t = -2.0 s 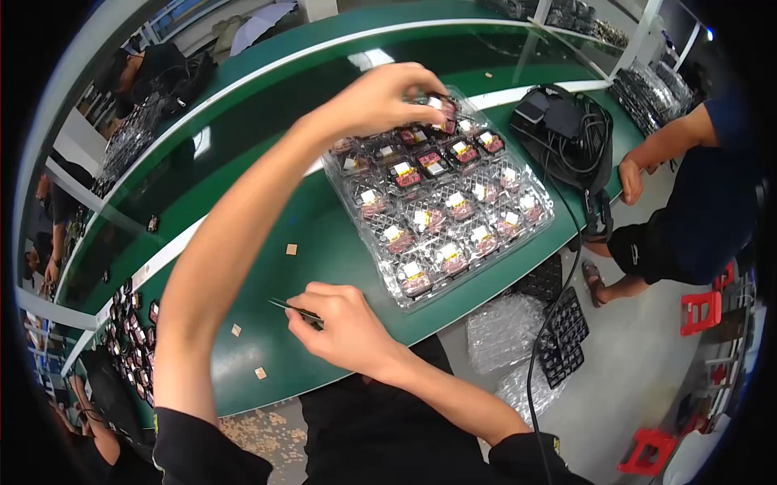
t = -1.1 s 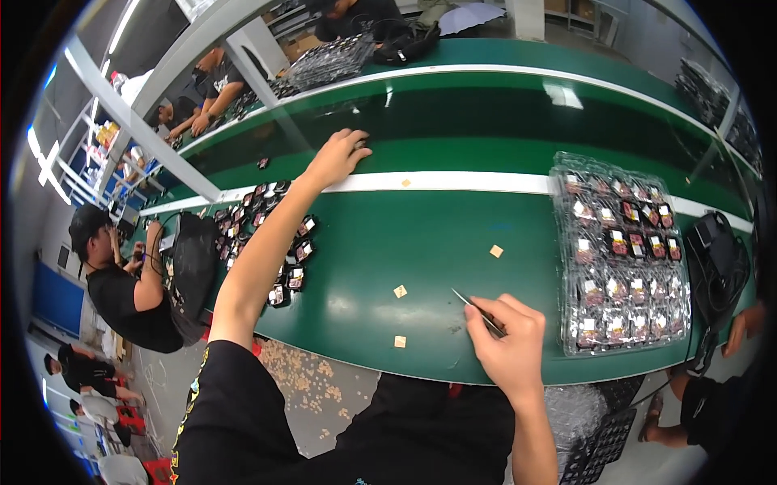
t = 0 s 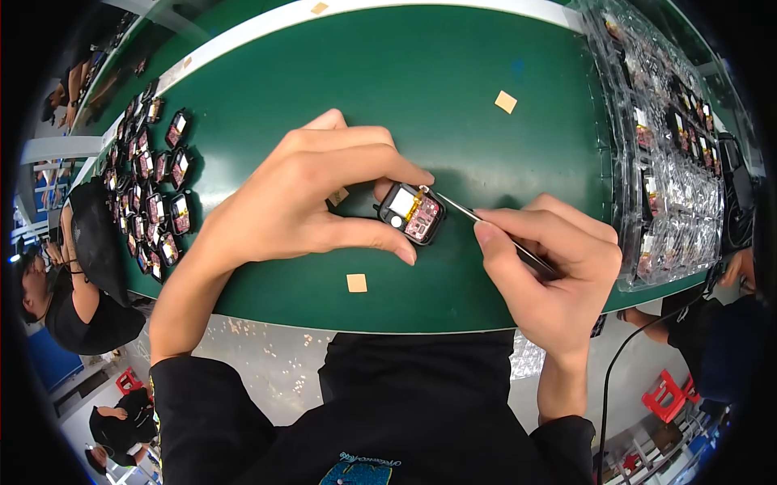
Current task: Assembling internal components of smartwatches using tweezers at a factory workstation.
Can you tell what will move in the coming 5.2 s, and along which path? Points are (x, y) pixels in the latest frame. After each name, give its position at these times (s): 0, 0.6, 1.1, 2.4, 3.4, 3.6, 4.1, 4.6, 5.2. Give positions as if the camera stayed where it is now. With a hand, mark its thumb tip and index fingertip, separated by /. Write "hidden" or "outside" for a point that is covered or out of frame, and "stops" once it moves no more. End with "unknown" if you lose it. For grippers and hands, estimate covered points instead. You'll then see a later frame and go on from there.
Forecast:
metal tweezers: (498, 234) (490, 227) (479, 227) (481, 240) (473, 207) (461, 205) (491, 217) (502, 209) (512, 198)
open black smartwatch case: (412, 212) (414, 205) (413, 206) (405, 211) (718, 86) (689, 66) (697, 82) (697, 82) hidden
open black smartwatch case: hidden hidden hidden hidden hidden hidden hidden (299, 20) (420, 181)
left hand: (389, 260)/(416, 183) (394, 266)/(416, 165) (390, 264)/(404, 172) (387, 263)/(408, 188) (701, 91)/(692, 59) (683, 73)/(688, 60) outside (282, 43)/(312, 11) (401, 225)/(425, 137)
right hand: (485, 227)/(485, 210) (482, 227)/(478, 204) (479, 222)/(472, 200) (471, 229)/(463, 214) (471, 204)/(471, 184) (458, 204)/(458, 184) (481, 212)/(478, 191) (492, 202)/(494, 186) (503, 197)/(509, 176)

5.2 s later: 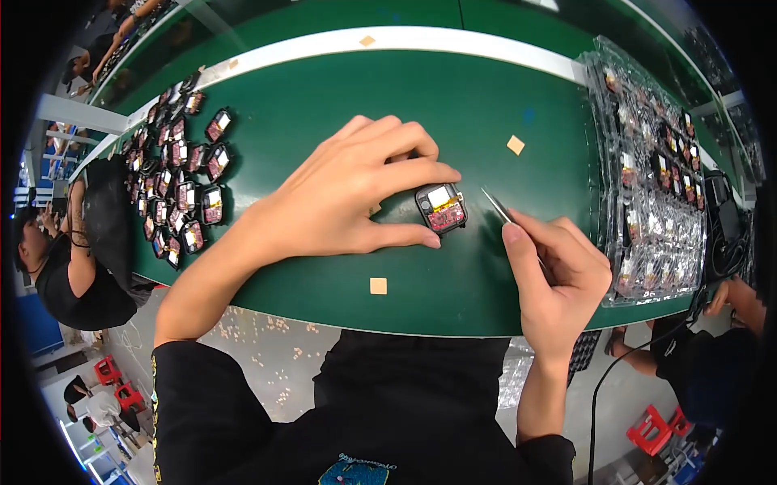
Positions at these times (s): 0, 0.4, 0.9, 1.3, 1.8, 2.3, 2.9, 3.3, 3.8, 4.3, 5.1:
metal tweezers: (516, 228) (506, 227) (500, 249) (506, 249) (495, 247) (498, 250) (497, 252) (496, 255) (496, 255) (497, 256) (525, 253)
open black smartwatch case: (441, 207) (439, 211) (440, 227) (441, 225) (436, 226) (434, 232) (433, 231) (430, 232) (430, 232) (430, 231) (423, 222)
left hand: (420, 243)/(449, 171) (418, 248)/(452, 191) (418, 266)/(451, 199) (423, 267)/(449, 194) (412, 272)/(438, 197) (409, 281)/(432, 205) (410, 280)/(431, 203) (412, 280)/(430, 207) (408, 275)/(429, 209) (408, 274)/(432, 209) (410, 244)/(434, 191)
right hand: (508, 227)/(515, 209) (507, 238)/(509, 221) (494, 246)/(490, 231) (500, 248)/(498, 226) (493, 245)/(489, 224) (494, 252)/(490, 232) (490, 253)/(484, 236) (492, 255)/(485, 237) (489, 256)/(484, 239) (491, 255)/(486, 238) (514, 242)/(518, 227)

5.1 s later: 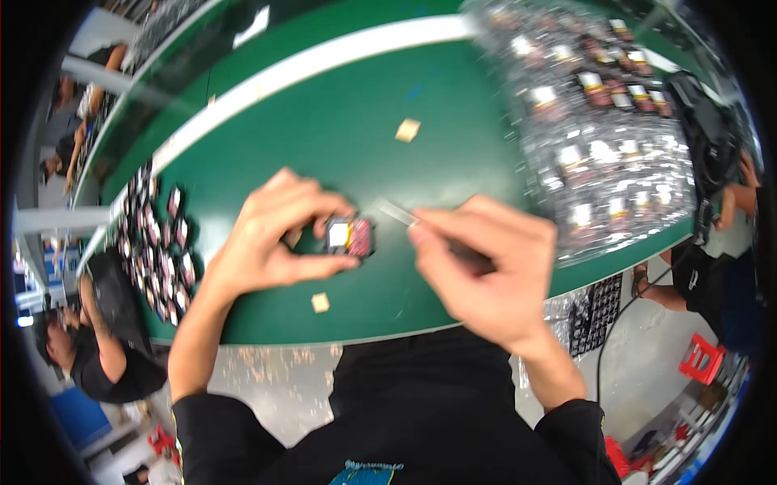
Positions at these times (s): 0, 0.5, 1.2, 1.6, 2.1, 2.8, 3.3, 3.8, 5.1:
metal tweezers: (437, 238) (415, 237) (421, 242) (421, 232) (428, 235) (428, 240) (401, 238) (412, 238) (401, 241)
open black smartwatch case: (348, 236) (574, 11) (600, 26) stops
open black smartwatch case: hidden hidden hidden (156, 167) (254, 163) (332, 223) (346, 238) (345, 238) (340, 241)
left hand: (344, 259)/(345, 206) (571, 29)/outside (226, 103)/(216, 84) (165, 165)/(160, 154) (250, 143)/(256, 139) (329, 252)/(326, 200) (337, 273)/(340, 216) (338, 275)/(338, 211) (324, 283)/(336, 217)
right hand: (423, 230)/(418, 215) (401, 236)/(401, 219) (409, 242)/(406, 226) (413, 233)/(413, 216) (418, 230)/(420, 216) (418, 237)/(416, 221) (396, 237)/(390, 230) (406, 236)/(393, 222) (398, 241)/(380, 230)

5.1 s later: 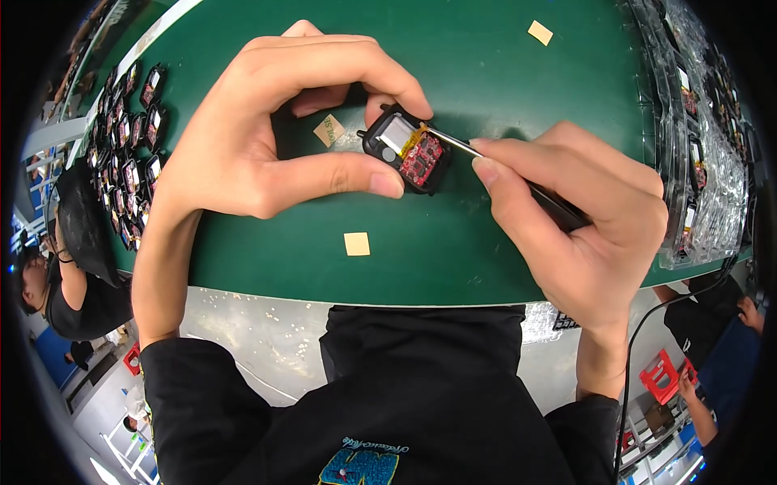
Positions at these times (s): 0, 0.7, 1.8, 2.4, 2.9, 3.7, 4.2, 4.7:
metal tweezers: (507, 173) (502, 187) (516, 158) (534, 167) (528, 164) (533, 167) (512, 178) (514, 178)
open black smartwatch case: hidden hidden hidden hidden (146, 61) (386, 95) (420, 158) (419, 152)
right hand: (496, 171)/(484, 148) (494, 179)/(484, 158) (505, 152)/(507, 126) (521, 157)/(525, 135) (513, 156)/(519, 134) (517, 158)/(524, 131) (507, 183)/(502, 158) (511, 179)/(507, 150)

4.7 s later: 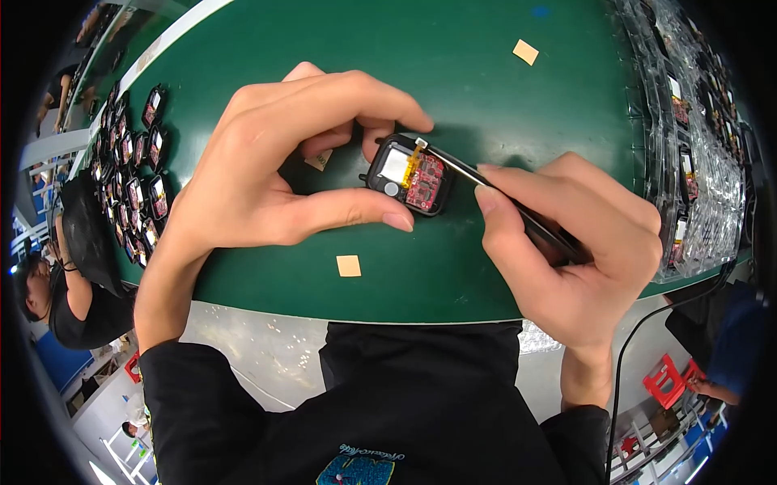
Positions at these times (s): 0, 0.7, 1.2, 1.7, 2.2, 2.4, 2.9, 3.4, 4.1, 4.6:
metal tweezers: (500, 200) (497, 204) (493, 206) (491, 211) (489, 209) (519, 197) (526, 179) (532, 178) (530, 181) (527, 188)
open black smartwatch case: (409, 175) (399, 179) (398, 183) (397, 182) (394, 173) (398, 172) outside (667, 13) (667, 13) hidden
open black smartwatch case: hidden hidden hidden hidden hidden hidden hidden hidden (315, 36) (366, 96)
left hand: (389, 243)/(409, 126) (366, 250)/(391, 137) (375, 251)/(389, 151) (372, 237)/(402, 149) (372, 223)/(404, 142) (386, 209)/(410, 135) unknown
right hand: (499, 200)/(493, 173) (491, 205)/(478, 181) (486, 205)/(476, 183) (482, 208)/(476, 188) (478, 200)/(468, 185) (502, 188)/(497, 170) (508, 167)/(509, 143) (521, 170)/(520, 149) (510, 169)/(516, 148) (510, 183)/(517, 158)

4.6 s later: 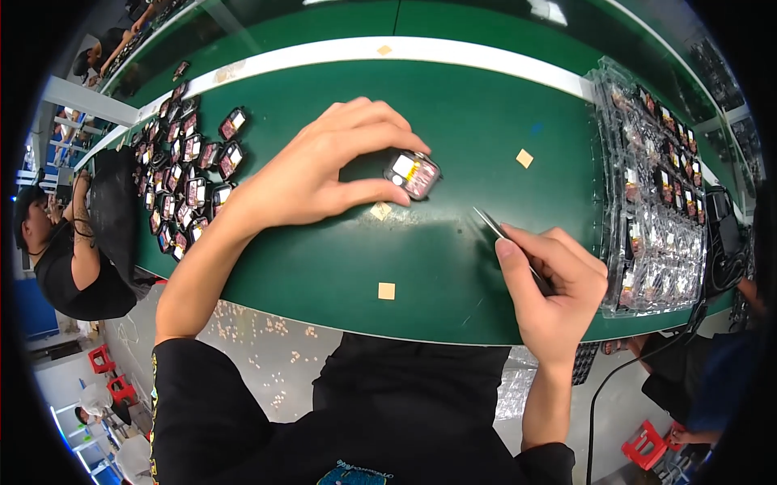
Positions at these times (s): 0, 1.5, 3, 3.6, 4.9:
metal tweezers: (511, 249) (494, 261) (516, 254) (497, 247) (508, 244)
open black smartwatch case: (413, 173) (432, 238) (439, 239) (672, 132) (661, 137)
left hand: (395, 207)/(423, 155) (400, 281)/(434, 212) (409, 258)/(439, 210) (636, 130)/(645, 107) (393, 214)/(450, 145)
right hand: (500, 245)/(507, 228) (489, 259)/(483, 243) (507, 246)/(513, 234) (492, 241)/(492, 227) (502, 238)/(505, 226)

